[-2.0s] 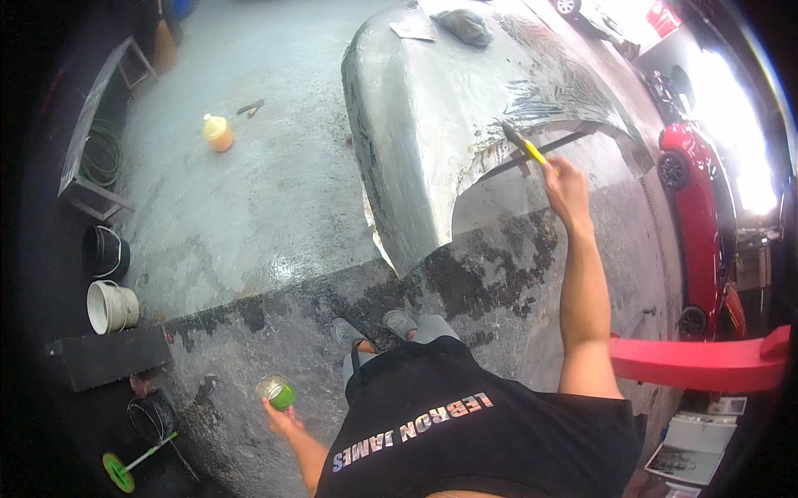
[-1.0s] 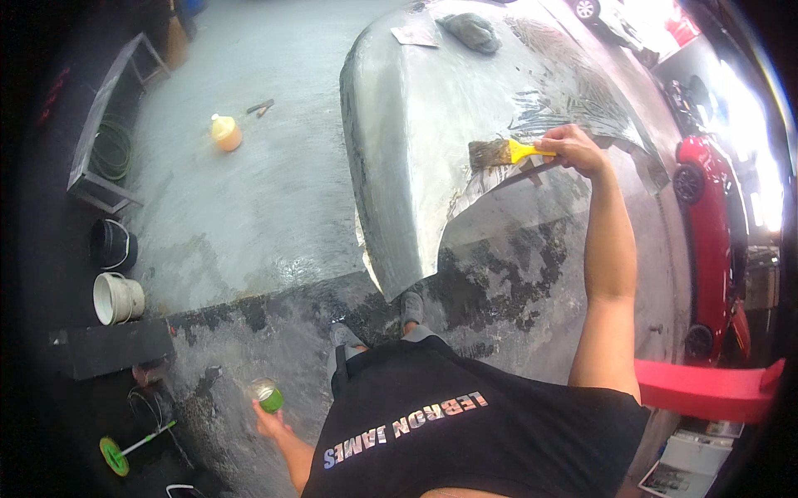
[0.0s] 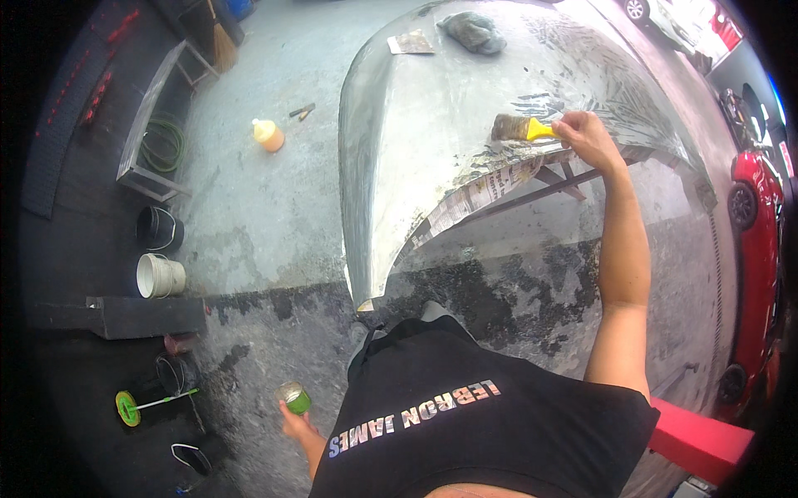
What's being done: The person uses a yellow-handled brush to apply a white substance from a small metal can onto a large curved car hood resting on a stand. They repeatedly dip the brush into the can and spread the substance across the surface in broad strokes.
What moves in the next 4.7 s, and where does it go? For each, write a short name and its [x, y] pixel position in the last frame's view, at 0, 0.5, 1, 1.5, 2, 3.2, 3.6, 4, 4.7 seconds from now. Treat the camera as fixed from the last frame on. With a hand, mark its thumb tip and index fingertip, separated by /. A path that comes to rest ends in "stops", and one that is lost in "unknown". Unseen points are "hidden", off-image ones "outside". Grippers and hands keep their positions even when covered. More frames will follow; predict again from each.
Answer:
yellow-handled paintbrush: [529, 128] [480, 188] [494, 232] [470, 223] [491, 187] [515, 194] [541, 193] [575, 190] [522, 180]
small green metal can: [294, 398] [294, 401] [276, 388] [272, 386] [278, 384] [270, 381] [274, 381] [266, 377] [275, 384]
left hand: [279, 401]/[292, 408] [278, 402]/[290, 409] [261, 388]/[272, 396] [259, 389]/[267, 395] [263, 386]/[273, 393] [253, 381]/[264, 387] [258, 382]/[270, 388] [251, 379]/[262, 384] [258, 385]/[272, 391]
right hand: [551, 128]/[555, 133] [497, 216]/[502, 194] [500, 259]/[499, 249] [474, 248]/[464, 246] [494, 215]/[502, 206] [525, 210]/[511, 218] [547, 212]/[533, 219] [576, 206]/[565, 213] [528, 202]/[536, 195]

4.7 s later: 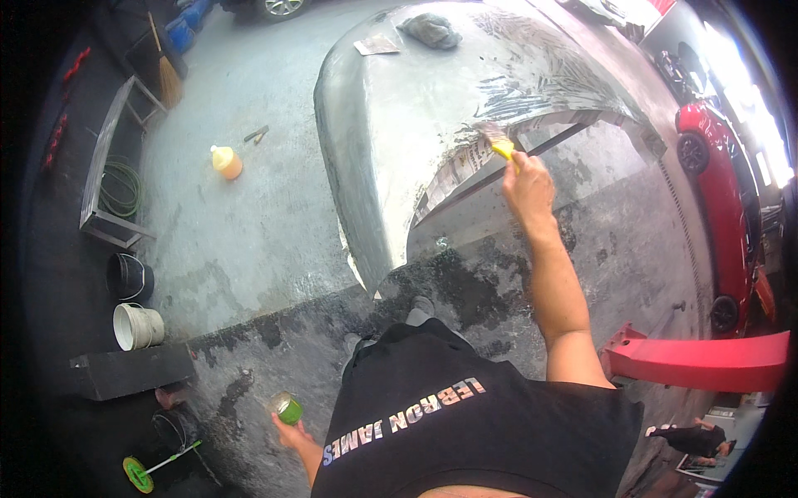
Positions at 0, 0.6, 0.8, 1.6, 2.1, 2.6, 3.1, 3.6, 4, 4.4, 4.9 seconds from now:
yellow-handled paintbrush: [501, 146] [557, 84] [630, 56] [392, 130] [246, 125] [252, 92] [332, 45] [319, 68] [328, 64] [330, 61] [319, 69]
small green metal can: [287, 408] [285, 412] [290, 413] [261, 390] [194, 339] [173, 277] [179, 183] [194, 156] [189, 160] [195, 152] [198, 144]
left hand: [270, 412]/[284, 417] [271, 417]/[284, 420] [278, 418]/[290, 421] [249, 397]/[261, 401] [179, 340]/[190, 348] [159, 271]/[170, 284] [169, 176]/[173, 189] [186, 148]/[188, 160] [182, 151]/[184, 164] [188, 143]/[190, 155] [192, 136]/[193, 147]
right hand: [510, 163]/[515, 156] [570, 108]/[577, 91] [616, 98]/[616, 85] [401, 143]/[379, 143] [233, 144]/[237, 149] [248, 103]/[248, 107] [326, 51]/[338, 46] [308, 74]/[322, 72] [319, 72]/[330, 65] [319, 70]/[331, 65] [307, 77]/[320, 75]

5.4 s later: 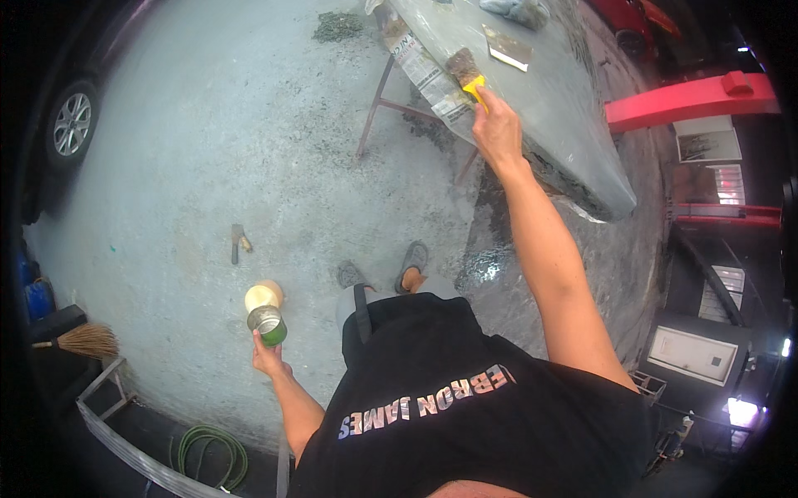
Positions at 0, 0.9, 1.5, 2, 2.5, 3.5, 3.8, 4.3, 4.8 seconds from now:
yellow-handled paintbrush: [473, 83] [505, 139] [437, 101] [465, 130] [471, 140] [466, 113] [489, 124] [506, 174] [536, 188]
small green metal can: [267, 325] [269, 325] [274, 344] [277, 339] [278, 336] [276, 341] [266, 327] [253, 306] [277, 304]
left hand: [253, 332]/[262, 335] [256, 333]/[263, 335] [260, 350]/[268, 352] [265, 343]/[274, 349] [265, 342]/[273, 345] [261, 344]/[271, 348] [250, 331]/[259, 336] [239, 308]/[246, 312] [261, 305]/[267, 310]
right hand: [480, 108]/[479, 90] [501, 160]/[513, 144] [435, 113]/[442, 109] [463, 145]/[469, 142] [466, 151]/[471, 151] [465, 136]/[471, 120] [486, 148]/[497, 131] [511, 194]/[518, 184] [536, 207]/[543, 196]

